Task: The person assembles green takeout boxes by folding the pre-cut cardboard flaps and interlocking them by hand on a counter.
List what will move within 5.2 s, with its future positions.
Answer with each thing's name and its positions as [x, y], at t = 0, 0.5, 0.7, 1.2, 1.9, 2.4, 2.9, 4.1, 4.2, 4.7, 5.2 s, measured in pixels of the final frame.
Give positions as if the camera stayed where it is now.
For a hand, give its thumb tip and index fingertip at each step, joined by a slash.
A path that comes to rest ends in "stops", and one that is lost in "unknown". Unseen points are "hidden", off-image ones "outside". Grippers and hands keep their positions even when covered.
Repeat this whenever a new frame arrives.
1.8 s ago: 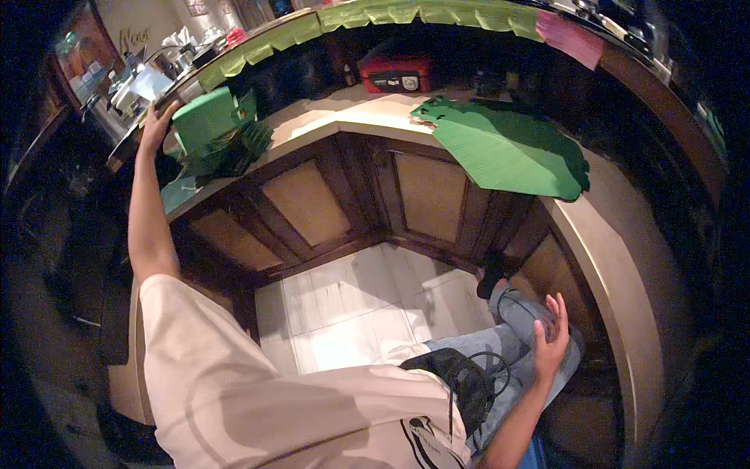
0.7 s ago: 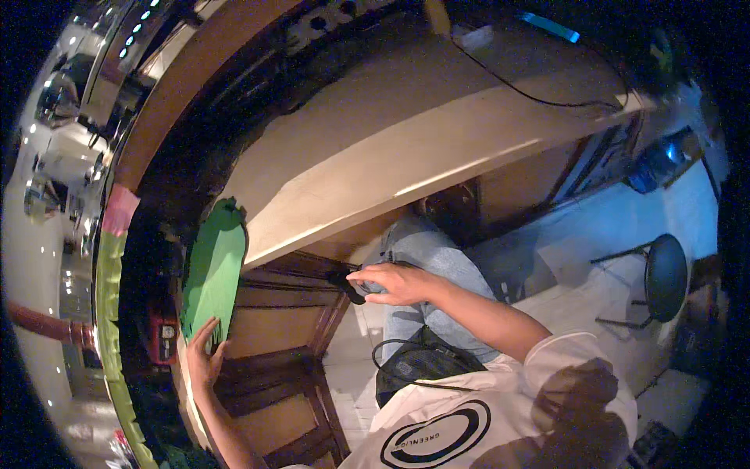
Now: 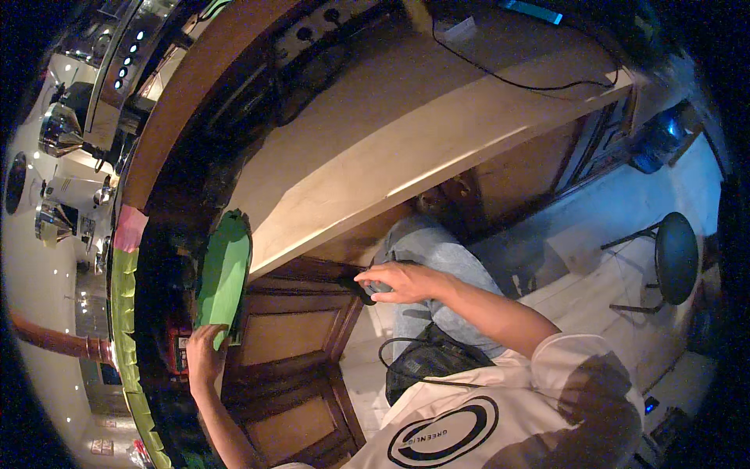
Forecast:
single flat box blank, green with tan back: [224, 273] [225, 280] [224, 271] [221, 271] [218, 269] [139, 299] [277, 201] [371, 181] [373, 179] [364, 184] [343, 206]
stack of flat green box blanks: [226, 280] [226, 280] [226, 280] [226, 280] [226, 280] [226, 280] [226, 280] [226, 280] [226, 280] [219, 299] [222, 298]
left hand: [224, 340]/[220, 332] [214, 337]/[212, 336] [223, 331]/[214, 334] [214, 330]/[209, 332] [204, 332]/[199, 328] [117, 371]/[111, 367] [181, 278]/[191, 285] [312, 284]/[294, 275] [276, 306]/[250, 293] [226, 329]/[218, 324] [193, 341]/[188, 341]
right hand: [374, 299]/[357, 279] [376, 302]/[359, 283] [379, 299]/[362, 280] [381, 299]/[365, 279] [381, 300]/[366, 280] [383, 298]/[369, 280] [388, 285]/[367, 270] [502, 199]/[506, 148] [494, 199]/[495, 149] [483, 199]/[480, 153] [420, 264]/[406, 226]

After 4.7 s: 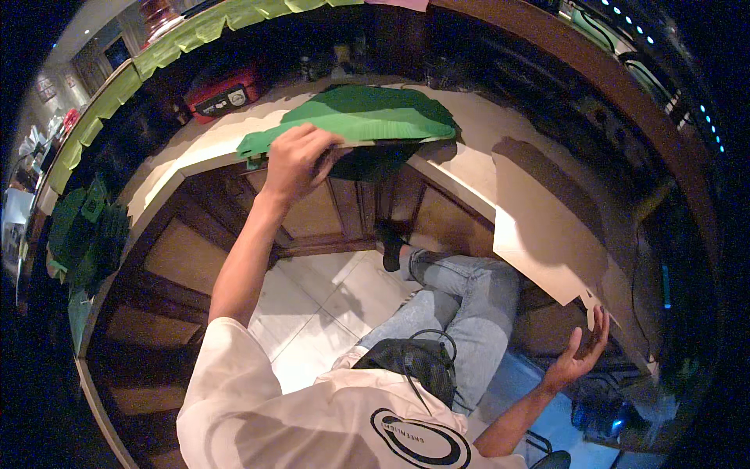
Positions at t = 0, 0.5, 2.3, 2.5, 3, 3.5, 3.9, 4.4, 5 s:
stack of flat green box blanks: [357, 125] [370, 131] [572, 252] [591, 277] [583, 275] [598, 225] [588, 222] [613, 204] [620, 149]
left hand: [330, 150]/[336, 139] [300, 115]/[294, 108] [471, 254]/[462, 165] [530, 289]/[550, 150] [534, 202]/[528, 138] [455, 229]/[483, 207] [478, 196]/[473, 172] [565, 169]/[554, 123] [633, 77]/[619, 36]
right hand: [579, 328]/[606, 311] [537, 318]/[560, 294] [549, 332]/[554, 313] [552, 350]/[553, 328] [546, 352]/[557, 330] [560, 310]/[584, 295] [637, 351]/[644, 323] [597, 305]/[616, 288] [618, 228]/[636, 220]

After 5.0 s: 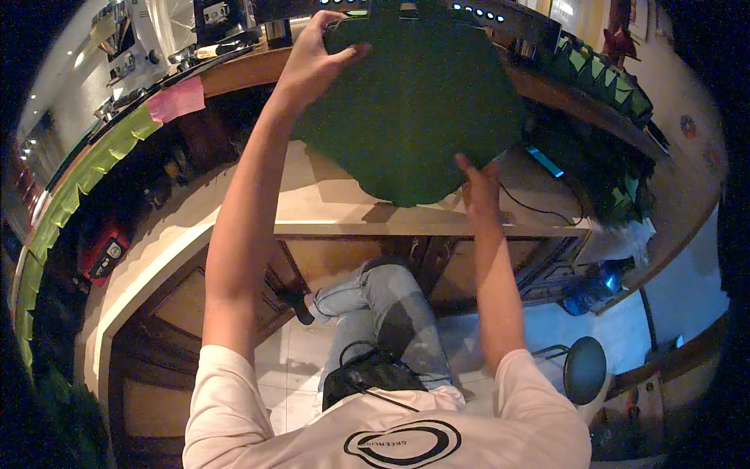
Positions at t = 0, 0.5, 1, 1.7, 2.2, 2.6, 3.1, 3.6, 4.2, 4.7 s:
stack of flat green box blanks: [407, 103] [412, 103] [487, 146] [424, 193] [388, 223] [395, 228] [400, 230] [404, 230] [417, 253] [417, 254]
left hand: [368, 44]/[348, 20] [290, 113]/[272, 98] [383, 155]/[397, 128] [391, 285]/[358, 255] [343, 279]/[316, 260] [350, 287]/[327, 268] [317, 249]/[324, 232] [319, 247]/[329, 233] [324, 254]/[326, 235] [314, 237]/[330, 216]
right hand: [451, 160]/[467, 141] [469, 135]/[492, 118] [540, 205]/[530, 192] [479, 238]/[466, 226] [440, 258]/[439, 246] [435, 265]/[435, 253] [405, 289]/[413, 263] [403, 288]/[408, 267] [475, 308]/[460, 292] [513, 252]/[502, 230]

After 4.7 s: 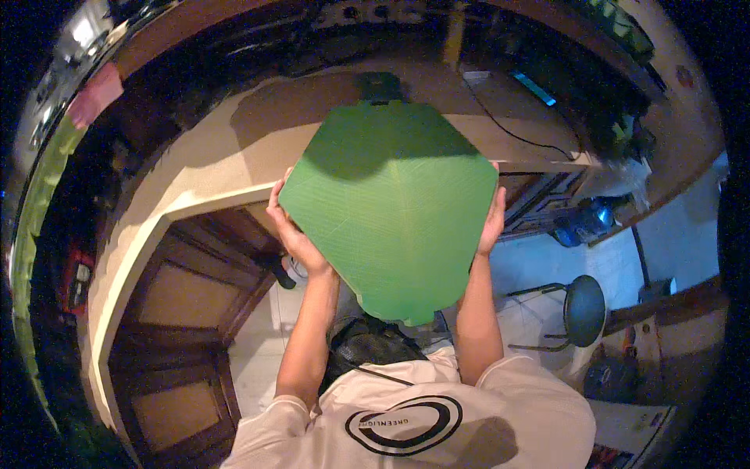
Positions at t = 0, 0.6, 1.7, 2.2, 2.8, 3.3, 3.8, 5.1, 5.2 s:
stack of flat green box blanks: [393, 205] [398, 230] [406, 235] [380, 281] [364, 335] [326, 403] [313, 358] [322, 184] [320, 194]
left hand: [267, 206]/[283, 177] [275, 211]/[297, 185] [332, 268]/[343, 223] [372, 93]/[381, 94] [393, 222]/[416, 59] unknown
right hand: [506, 193]/[491, 167] [498, 213]/[492, 185] [481, 230]/[470, 210] [456, 230]/[445, 210] [512, 193]/[520, 138] unknown

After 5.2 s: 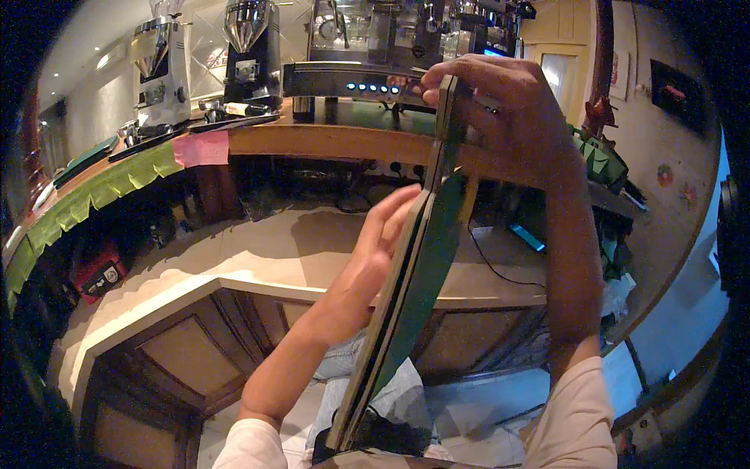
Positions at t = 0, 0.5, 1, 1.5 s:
stack of flat green box blanks: [404, 281] [412, 255] [192, 237] [184, 313]
left hand: [392, 242]/[408, 187] [355, 282]/[352, 239] [120, 233]/[127, 188] [210, 322]/[211, 310]
right hand: [448, 110]/[437, 83] [439, 109]/[427, 89] [448, 127]/[435, 95] [462, 190]/[451, 169]

